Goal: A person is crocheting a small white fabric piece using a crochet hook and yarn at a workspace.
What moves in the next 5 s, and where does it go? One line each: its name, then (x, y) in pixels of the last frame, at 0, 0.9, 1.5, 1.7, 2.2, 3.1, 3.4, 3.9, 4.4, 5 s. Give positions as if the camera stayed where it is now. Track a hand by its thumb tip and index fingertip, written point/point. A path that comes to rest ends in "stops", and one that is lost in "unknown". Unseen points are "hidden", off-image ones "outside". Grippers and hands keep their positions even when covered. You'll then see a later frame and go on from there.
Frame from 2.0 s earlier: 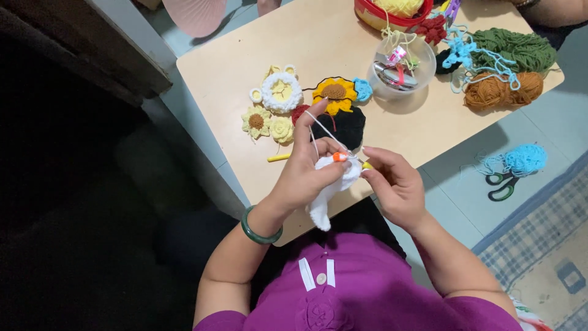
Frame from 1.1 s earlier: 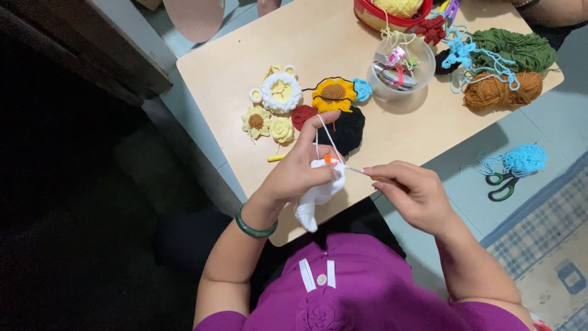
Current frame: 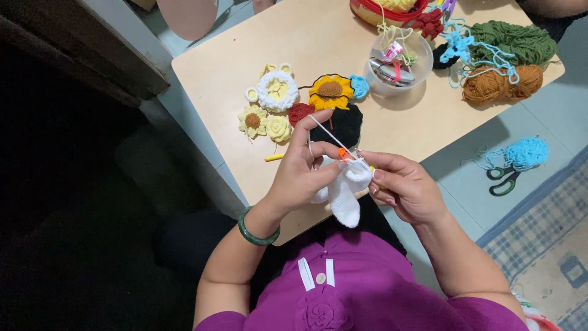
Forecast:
white crocheted piece: (345, 191) (348, 192) (343, 188) (349, 196) (344, 187) (355, 200) (340, 199) (338, 197) (337, 199) (334, 202)
orange stitch marker: (343, 153) (343, 160) (343, 171) (344, 177) (340, 178) (341, 164) (340, 152) (344, 148) (347, 153) (353, 155)
left hand: (343, 169)/(329, 115) (348, 170)/(324, 105) (332, 164)/(341, 145) (338, 171)/(347, 151) (333, 168)/(341, 162) (352, 173)/(356, 134) (348, 164)/(349, 121) (346, 163)/(340, 116) (344, 168)/(336, 112) (344, 170)/(340, 121)
right hand: (375, 176)/(363, 153) (375, 175)/(361, 156) (378, 183)/(363, 166) (378, 185)/(364, 169) (374, 184)/(359, 168) (377, 175)/(365, 156) (376, 171)/(364, 150) (375, 170)/(364, 150) (374, 177)/(359, 157) (387, 176)/(359, 167)

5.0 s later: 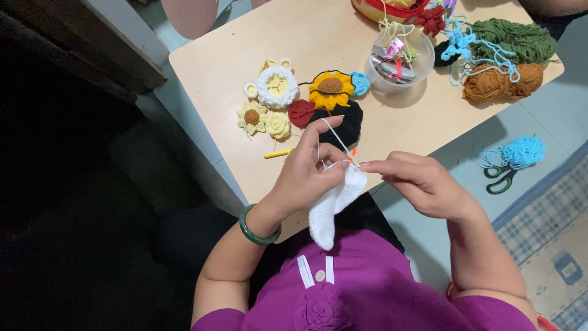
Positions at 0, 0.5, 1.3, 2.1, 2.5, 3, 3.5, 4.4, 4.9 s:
white crocheted piece: (334, 200) (335, 197) (343, 187) (346, 166) (335, 190) (331, 197) (329, 199) (338, 166) (343, 176)
yellow-handled crochet hook: (367, 168) (372, 168) (380, 169) hidden hidden (363, 168) (360, 168) (376, 170) (373, 175)
orange stitch marker: (354, 153) (350, 149) (343, 148) (340, 170) (332, 139) (333, 143) (331, 147) (348, 167) (343, 176)
left hand: (344, 168)/(341, 118) (342, 165)/(337, 122) (341, 160)/(327, 130) (342, 168)/(332, 172) (335, 158)/(312, 125) (335, 161)/(319, 122) (335, 166)/(316, 112) (330, 182)/(328, 157) (338, 166)/(341, 164)
right hand: (387, 174)/(360, 165) (398, 177)/(361, 165) (383, 177)/(354, 157) (360, 179)/(344, 164) (361, 169)/(345, 149) (367, 171)/(349, 153) (363, 173)/(346, 153) (380, 176)/(363, 158) (375, 178)/(356, 163)

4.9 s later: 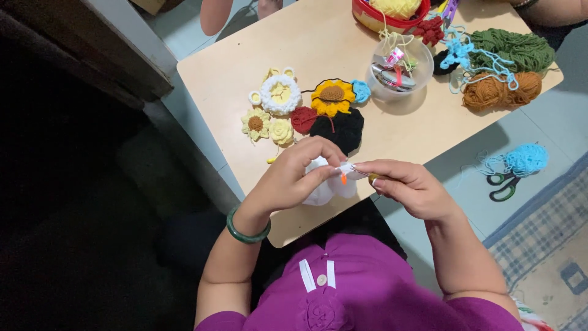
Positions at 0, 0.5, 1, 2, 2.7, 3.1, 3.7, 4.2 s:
white crocheted piece: (344, 179) (344, 177) (345, 182) (330, 196) (325, 200) (327, 200) (340, 190) (348, 175)
orange stitch marker: (344, 179) (351, 173) (347, 156) (345, 151) (343, 157) stops
left hand: (339, 170)/(341, 167) (313, 153)/(336, 149) (348, 170)/(352, 130) (344, 170)/(347, 132) (340, 174)/(348, 140) (342, 173)/(348, 141) (342, 164)/(345, 141) (338, 161)/(331, 147)
right hand: (375, 181)/(356, 167) (381, 179)/(365, 162) (378, 173)/(362, 154) (374, 175)/(359, 158) (376, 177)/(354, 165) (392, 181)/(355, 170) (381, 180)/(353, 161) (367, 173)/(346, 153)

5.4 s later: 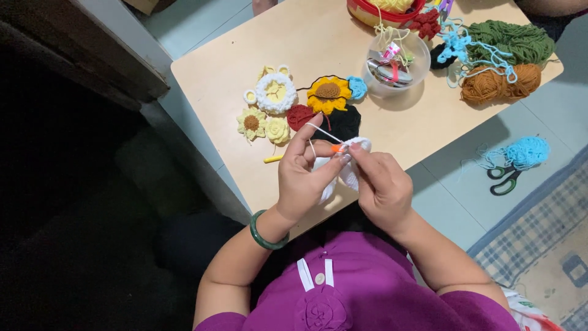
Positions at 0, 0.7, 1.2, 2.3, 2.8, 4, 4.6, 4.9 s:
white crocheted piece: (346, 167) (327, 187) (322, 194) (334, 188) (346, 165) (332, 183) (328, 184) (321, 187)
left hand: (347, 160)/(319, 117) (331, 164)/(328, 119) (331, 169)/(335, 126) (343, 165)/(359, 148) (358, 166)/(360, 138) (351, 166)/(333, 118) (345, 165)/(330, 117) (340, 167)/(338, 123)
right hand: (359, 163)/(352, 146) (374, 172)/(352, 156) (376, 175)/(352, 164) (368, 175)/(352, 156) (371, 174)/(362, 149) (364, 173)/(359, 159) (370, 171)/(361, 162) (373, 175)/(362, 168)

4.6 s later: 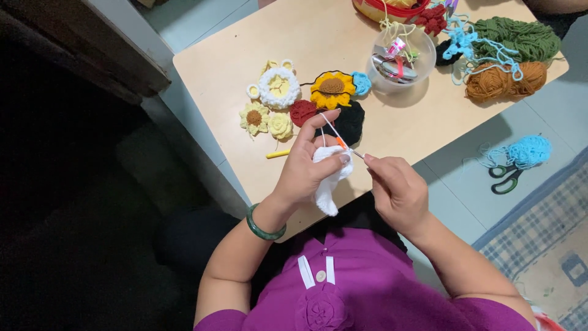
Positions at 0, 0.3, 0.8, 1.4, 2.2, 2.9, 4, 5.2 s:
white crocheted piece: (331, 180) (323, 183) (331, 191) (339, 186) (345, 182) (339, 182) (344, 180) (351, 181)
yellow-handled crochet hook: (367, 161) (367, 166) (369, 176) (371, 164) (374, 159) (371, 159) (370, 167) (366, 146)
orange stitch marker: (341, 143) (339, 147) (338, 155) (341, 149) (345, 147) (347, 145) (350, 146) (352, 149)
left hand: (348, 161)/(333, 113) (343, 163)/(341, 119) (349, 175)/(351, 124) (349, 162)/(340, 106) (342, 161)/(341, 107) (348, 152)/(349, 110) (342, 141)/(359, 113) (349, 148)/(361, 131)
right hand: (373, 167)/(363, 158) (375, 172)/(365, 164) (373, 180)/(359, 160) (373, 167)/(363, 148) (363, 159)/(362, 148) (357, 155)/(354, 151) (354, 147)/(354, 151) (360, 148)/(357, 151)

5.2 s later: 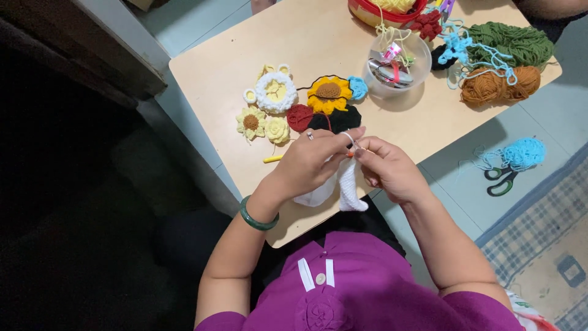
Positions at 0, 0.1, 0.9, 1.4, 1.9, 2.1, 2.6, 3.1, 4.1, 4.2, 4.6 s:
white crocheted piece: (349, 185) (349, 185) (343, 182) (336, 185) (337, 189) (339, 189) (337, 191) (327, 193) (328, 199) (329, 199) (335, 199)
yellow-handled crochet hook: (364, 150) (363, 150) (361, 149) (367, 155) (370, 158) (372, 157) (367, 158) (364, 167) hidden hidden hidden
orange stitch marker: (350, 154) (350, 153) (322, 141) hidden hidden hidden hidden hidden (325, 145) stops
left hand: (347, 153)/(359, 136) (345, 152)/(355, 125) (316, 142)/(325, 121) (351, 173)/(351, 112) (335, 159)/(335, 108) (341, 157)/(339, 108) (347, 162)/(334, 108) (339, 165)/(323, 107) (337, 169)/(326, 112) stops
right hand: (358, 152)/(355, 155) (358, 154)/(353, 154) (355, 154)/(347, 151) (357, 158)/(355, 146) (363, 164)/(358, 156) (364, 163)/(360, 156) (369, 165)/(361, 153) (366, 172)/(352, 152) (380, 176)/(352, 165) (377, 175)/(351, 164) (372, 175)/(350, 160)

